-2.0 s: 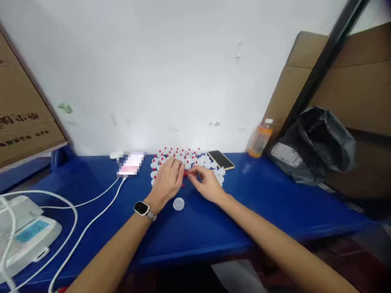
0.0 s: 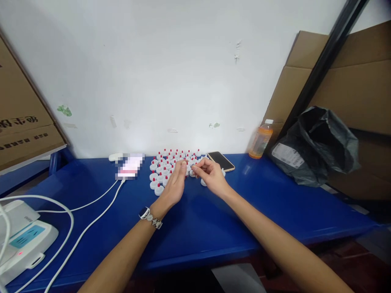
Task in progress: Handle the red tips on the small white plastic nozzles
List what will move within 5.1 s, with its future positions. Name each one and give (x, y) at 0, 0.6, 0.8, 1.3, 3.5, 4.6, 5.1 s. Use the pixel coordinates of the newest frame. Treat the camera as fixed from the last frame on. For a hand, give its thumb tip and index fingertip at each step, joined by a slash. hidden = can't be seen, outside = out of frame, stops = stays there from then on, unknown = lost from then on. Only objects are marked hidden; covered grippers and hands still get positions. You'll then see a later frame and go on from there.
white plastic nozzle: (192, 172) (205, 180) (205, 180) (205, 180) (205, 180) (205, 180) hidden
white plastic nozzle: hidden hidden (205, 159) (202, 162) (185, 170) (195, 182) (195, 182)
white plastic nozzle: hidden hidden hidden hidden hidden (200, 157) (175, 164)
small red tip: (192, 166) (206, 176) (206, 176) (206, 176) (206, 176) (206, 176) hidden
right hand: (193, 167)/(197, 171) (203, 160)/(201, 162) (205, 156)/(205, 156) (203, 159)/(202, 160) (189, 166)/(195, 172) (203, 156)/(201, 157) (187, 169)/(187, 169)

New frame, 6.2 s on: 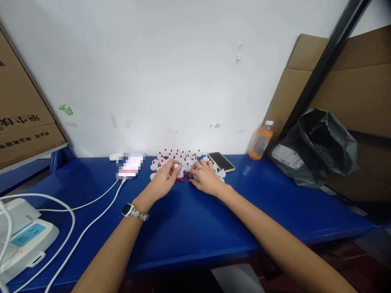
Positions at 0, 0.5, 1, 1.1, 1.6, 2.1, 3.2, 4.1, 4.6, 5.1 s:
white plastic nozzle: (177, 166) (182, 166) (185, 167) (187, 167) (201, 182) (201, 182) hidden hidden hidden hidden
white plastic nozzle: hidden hidden hidden hidden hidden (197, 170) (177, 165) (184, 166) (187, 168) (188, 166)
small red tip: hidden (192, 164) (190, 165) (190, 165) (201, 177) (201, 177) hidden hidden hidden hidden
left hand: (181, 166)/(181, 167) (185, 166)/(186, 169) (185, 163)/(188, 169) (186, 164)/(189, 170) (184, 164)/(186, 171) (189, 168)/(190, 178) (181, 163)/(181, 165) (186, 166)/(188, 170) (188, 166)/(192, 171) (188, 164)/(191, 168)
right hand: (190, 180)/(191, 178) (191, 163)/(195, 167) (191, 164)/(197, 169) (191, 164)/(197, 169) (196, 176)/(202, 177) (199, 168)/(200, 169) (188, 177)/(187, 175) (191, 165)/(194, 169) (193, 164)/(199, 171) (192, 163)/(198, 170)

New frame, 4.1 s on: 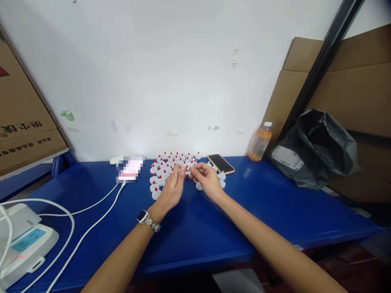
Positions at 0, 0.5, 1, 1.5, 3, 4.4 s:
white plastic nozzle: (183, 169) (185, 171) (187, 169) (193, 184) (194, 184) hidden
white plastic nozzle: hidden hidden hidden hidden (181, 169) (190, 191)
small red tip: (189, 168) (190, 170) (190, 167) (192, 178) hidden hidden
small red tip: hidden hidden hidden hidden (187, 167) (191, 185)
left hand: (184, 169)/(187, 173) (187, 169)/(191, 174) (186, 167)/(190, 170) (181, 167)/(185, 171) (178, 165)/(182, 167) (176, 162)/(181, 165)
right hand: (190, 168)/(193, 171) (191, 167)/(198, 173) (191, 166)/(196, 172) (190, 183)/(191, 181) (188, 170)/(186, 170) (190, 185)/(190, 189)

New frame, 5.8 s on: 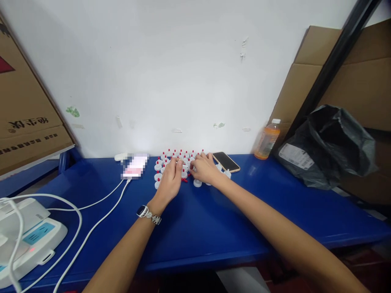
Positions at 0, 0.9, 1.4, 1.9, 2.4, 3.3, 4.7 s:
white plastic nozzle: (180, 164) (188, 165) (189, 166) (189, 165) (197, 179) (207, 182) hidden
white plastic nozzle: hidden hidden hidden hidden hidden (220, 165) (180, 165)
right hand: (191, 170)/(193, 171) (194, 162)/(195, 167) (193, 164)/(197, 167) (191, 166)/(198, 168) (204, 172)/(202, 170) (222, 157)/(216, 156) (190, 174)/(190, 177)

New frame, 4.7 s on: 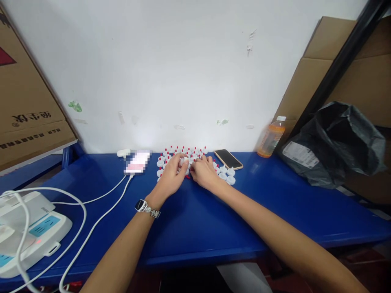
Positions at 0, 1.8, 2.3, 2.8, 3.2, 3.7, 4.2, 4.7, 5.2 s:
white plastic nozzle: (184, 161) (192, 162) (195, 169) hidden hidden hidden hidden hidden hidden
white plastic nozzle: hidden hidden hidden (221, 171) (202, 173) (178, 159) (181, 161) (189, 161) (191, 163)
right hand: (193, 171)/(193, 173) (195, 158)/(199, 162) (195, 163)/(194, 164) (218, 169)/(221, 174) (212, 177)/(207, 172) (191, 170)/(193, 171) (194, 172)/(196, 173) (196, 165)/(198, 164) (196, 166)/(199, 166)

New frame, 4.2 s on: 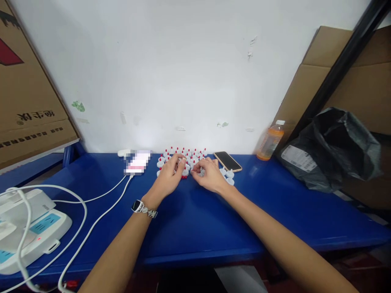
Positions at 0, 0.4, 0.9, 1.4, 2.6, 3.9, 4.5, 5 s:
white plastic nozzle: (181, 162) (189, 163) (191, 164) (196, 163) (201, 182) hidden hidden hidden
white plastic nozzle: hidden hidden hidden hidden (214, 169) (174, 161) (189, 163) (194, 164)
small red tip: hidden (196, 164) (195, 167) (199, 162) (202, 177) hidden hidden hidden
left hand: (186, 160)/(187, 161) (191, 162)/(193, 161) (191, 161)/(193, 161) (195, 164)/(198, 160) (199, 177)/(201, 173) (177, 156)/(181, 166) (191, 161)/(189, 165) (191, 161)/(195, 166)
right hand: (194, 173)/(195, 174) (196, 167)/(197, 166) (196, 167)/(199, 167) (200, 162)/(204, 168) (216, 175)/(211, 167) (187, 176)/(188, 176) (196, 161)/(199, 165) (196, 161)/(201, 167)

